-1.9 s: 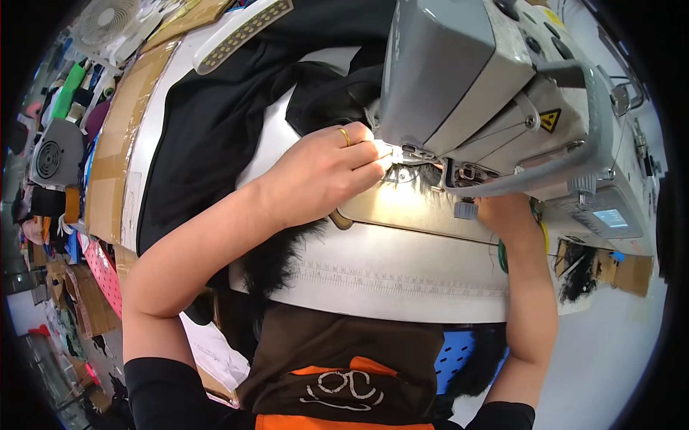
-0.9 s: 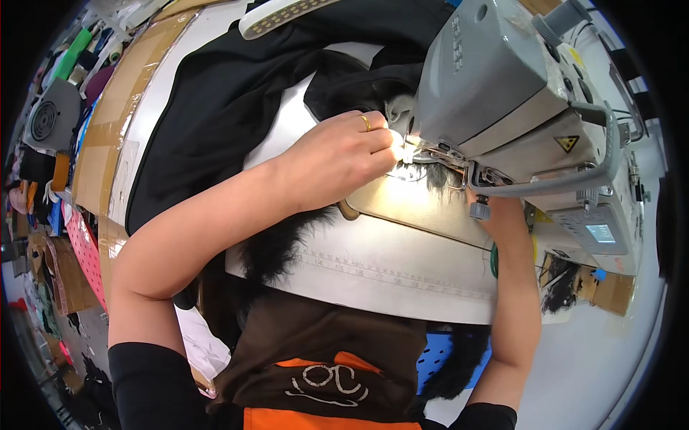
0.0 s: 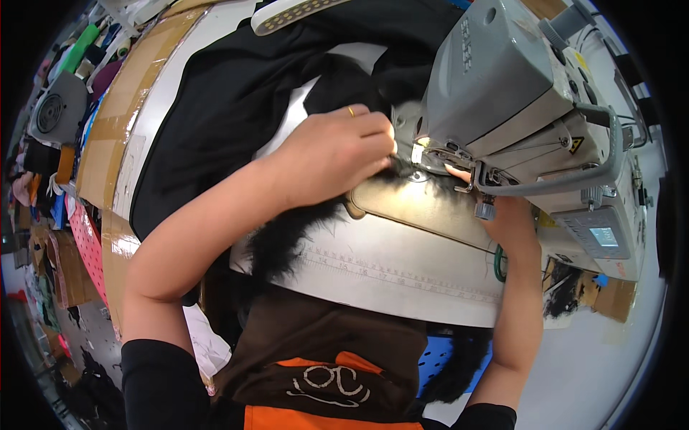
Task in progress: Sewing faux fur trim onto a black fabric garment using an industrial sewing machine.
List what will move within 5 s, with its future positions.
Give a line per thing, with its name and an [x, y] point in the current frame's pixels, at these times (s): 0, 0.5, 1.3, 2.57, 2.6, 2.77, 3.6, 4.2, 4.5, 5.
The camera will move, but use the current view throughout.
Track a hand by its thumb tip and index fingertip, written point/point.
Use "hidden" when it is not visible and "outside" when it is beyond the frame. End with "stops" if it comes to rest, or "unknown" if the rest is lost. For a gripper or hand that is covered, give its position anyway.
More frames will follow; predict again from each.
black fabric garment: [264, 88] [263, 89] [258, 89] [270, 78] [270, 78] [270, 77] [269, 78] [274, 78] [270, 79] [265, 90]
black faux fur trim strip: [415, 175] [405, 198] [394, 202] [412, 181] [415, 181] [416, 182] [423, 181] [427, 178] [428, 173] [409, 205]
left hand: [379, 164]/[380, 154] [370, 191]/[393, 176] [353, 204]/[377, 182] [370, 179]/[380, 171] [370, 178]/[379, 170] [373, 176]/[381, 168] [378, 170]/[389, 162] [382, 165]/[389, 160] [382, 157]/[385, 154] [376, 206]/[386, 190]
right hand: [478, 204]/[474, 190] [445, 202]/[423, 186] [445, 209]/[420, 195] [457, 200]/[452, 190] [457, 201]/[452, 191] [460, 206]/[451, 186] [456, 216]/[456, 197] [460, 197]/[464, 174] [461, 199]/[462, 188] [445, 211]/[429, 191]

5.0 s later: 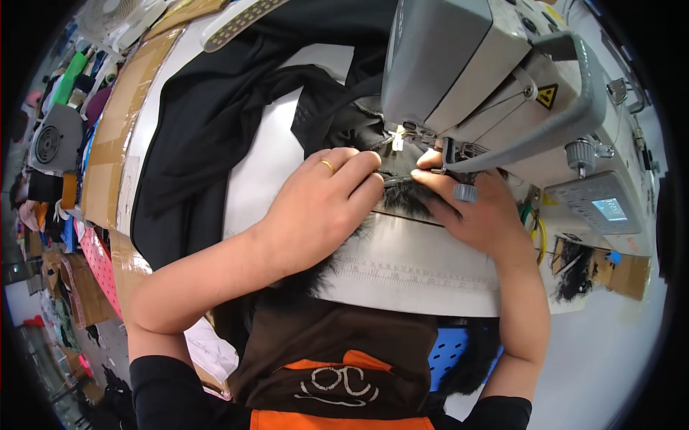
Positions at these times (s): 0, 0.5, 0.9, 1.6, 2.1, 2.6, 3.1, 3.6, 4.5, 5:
black fabric garment: [242, 99] [245, 92] [247, 90] [254, 88] [252, 89] [254, 88] [252, 95] [246, 102] [248, 100] [249, 108]
black faux fur trim strip: [401, 197] [393, 179] [392, 176] [408, 168] [407, 170] [411, 166] [416, 165] [407, 180] [396, 180] [405, 170]
left hand: [364, 201]/[372, 184] [353, 168]/[364, 158] [351, 172]/[365, 159] [364, 168]/[371, 157] [364, 170]/[373, 160] [360, 163]/[367, 155] [367, 152]/[374, 140] [347, 199]/[350, 178] [348, 180]/[363, 164] [357, 168]/[366, 161]
right hand: [441, 199]/[420, 180] [441, 187]/[416, 178] [453, 190]/[451, 187] [457, 183]/[446, 173] [454, 202]/[451, 183] [461, 196]/[465, 191] [465, 190]/[465, 182] [461, 184]/[452, 164] [456, 194]/[430, 171] [462, 180]/[453, 172]

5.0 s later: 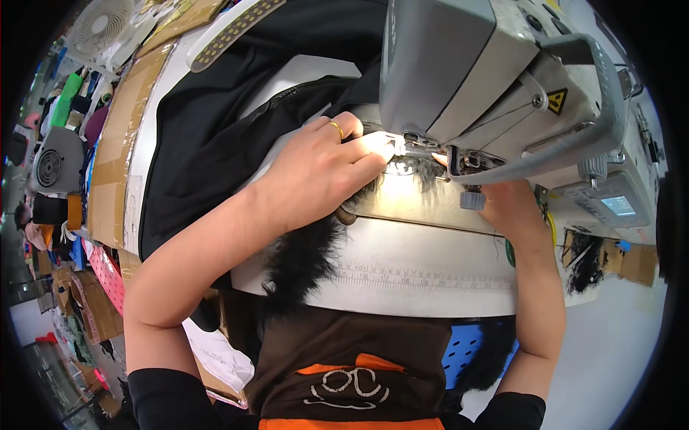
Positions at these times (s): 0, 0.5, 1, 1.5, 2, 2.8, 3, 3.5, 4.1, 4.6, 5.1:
black fabric garment: [248, 120] [247, 124] [247, 125] [250, 125] [244, 134] [230, 127] [229, 127] [225, 120] [225, 117] stops
black faux fur trim strip: [409, 172] [415, 170] [419, 169] [422, 170] [411, 177] [391, 187] [397, 171] [402, 192] [405, 183] [417, 176] [423, 174]
left hand: [360, 173]/[369, 166] [363, 174]/[368, 167] [365, 173]/[363, 167] [366, 171]/[364, 167] [364, 177]/[368, 168] [351, 171]/[353, 145] [346, 158]/[355, 133] [345, 187]/[367, 166] [344, 175]/[363, 161] [355, 173]/[367, 162] [355, 173]/[358, 166]
right hand: [467, 178]/[458, 170] [472, 197]/[467, 183] [468, 186]/[465, 174] [473, 196]/[475, 183] [481, 179]/[478, 174] [437, 186]/[424, 173] [458, 183]/[459, 169] [453, 188]/[448, 170] [467, 194]/[452, 182] [481, 191]/[461, 174] [480, 192]/[466, 169]

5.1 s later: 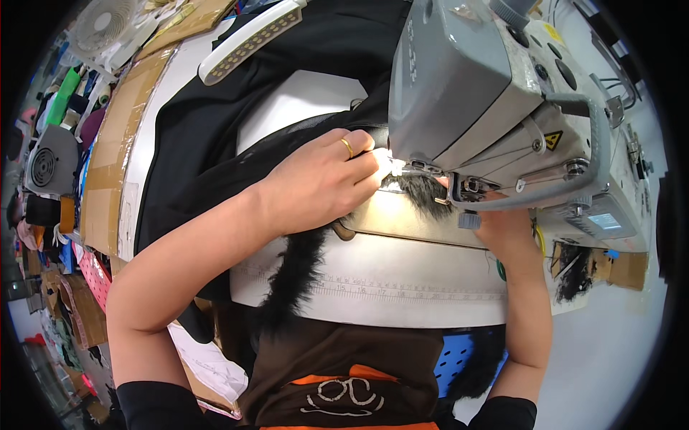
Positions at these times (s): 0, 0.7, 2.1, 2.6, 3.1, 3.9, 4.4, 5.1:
black fabric garment: [226, 124] [226, 119] [230, 132] [227, 150] [216, 152] [198, 150] [194, 137] [198, 118]
black faux fur trim strip: [418, 190] [421, 190] [431, 183] [336, 286] [426, 181] [391, 209] [381, 214] [391, 207]
left hand: [353, 189]/[356, 182] [354, 193]/[366, 181] [370, 176]/[373, 173] [365, 203]/[368, 190] [363, 194]/[370, 186] [351, 206]/[344, 182] [335, 203]/[348, 183] [338, 197]/[368, 186]
right hand: [471, 207]/[459, 185] [473, 206]/[459, 190] [483, 192]/[490, 182] [485, 174]/[491, 166] [473, 193]/[471, 180] [455, 209]/[427, 192] [425, 211]/[408, 196] [434, 207]/[421, 195]

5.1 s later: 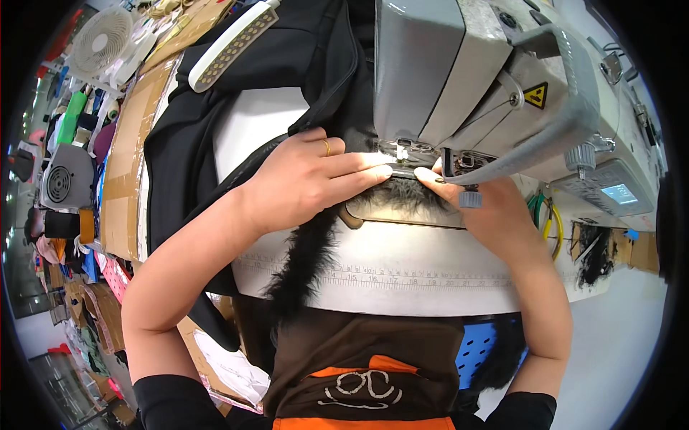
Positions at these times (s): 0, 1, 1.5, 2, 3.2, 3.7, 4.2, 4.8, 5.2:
black fabric garment: [202, 124] [202, 130] [201, 132] [201, 132] [202, 134] [199, 145] [198, 140] [201, 132] [202, 132]
black faux fur trim strip: [401, 195] [416, 184] [422, 179] [423, 178] [433, 165] [431, 187] [403, 190] [409, 186] [410, 179]
left hand: [345, 187]/[374, 175] [361, 179]/[376, 167] [364, 174]/[375, 163] [367, 178]/[380, 165] [365, 172]/[365, 166] [361, 186]/[379, 166] [364, 188]/[384, 165] [358, 182]/[383, 166] [365, 182]/[386, 164]
right hand: [445, 192]/[431, 180] [484, 192]/[462, 176] [484, 191]/[466, 177] [484, 191]/[464, 175] [479, 192]/[483, 178] [486, 185]/[484, 178] [449, 194]/[431, 177] [467, 186]/[456, 176] [469, 187]/[465, 176]

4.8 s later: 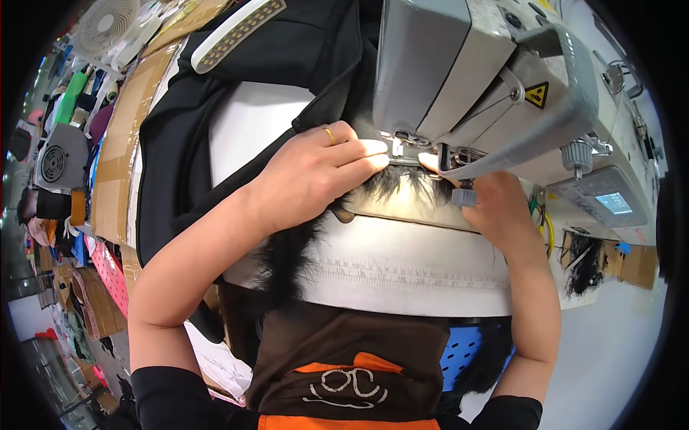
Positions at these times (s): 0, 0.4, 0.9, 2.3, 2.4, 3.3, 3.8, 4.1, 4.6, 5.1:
black faux fur trim strip: [403, 183] [404, 177] [409, 175] [428, 165] [430, 165] [397, 186] [396, 189] [404, 183] [405, 180] [405, 175]
left hand: [352, 176]/[378, 162] [359, 176]/[382, 159] [363, 180]/[371, 168] [360, 176]/[363, 168] [359, 175]/[361, 168] [348, 183]/[368, 162] [346, 187]/[369, 167] [356, 178]/[383, 158] [354, 175]/[379, 159] [356, 174]/[375, 163]
right hand: [461, 188]/[451, 176] [463, 189]/[460, 177] [467, 184]/[458, 173] [472, 196]/[477, 184] [471, 194]/[478, 183] [448, 188]/[431, 167] [464, 199]/[447, 179] [473, 196]/[468, 186] stops

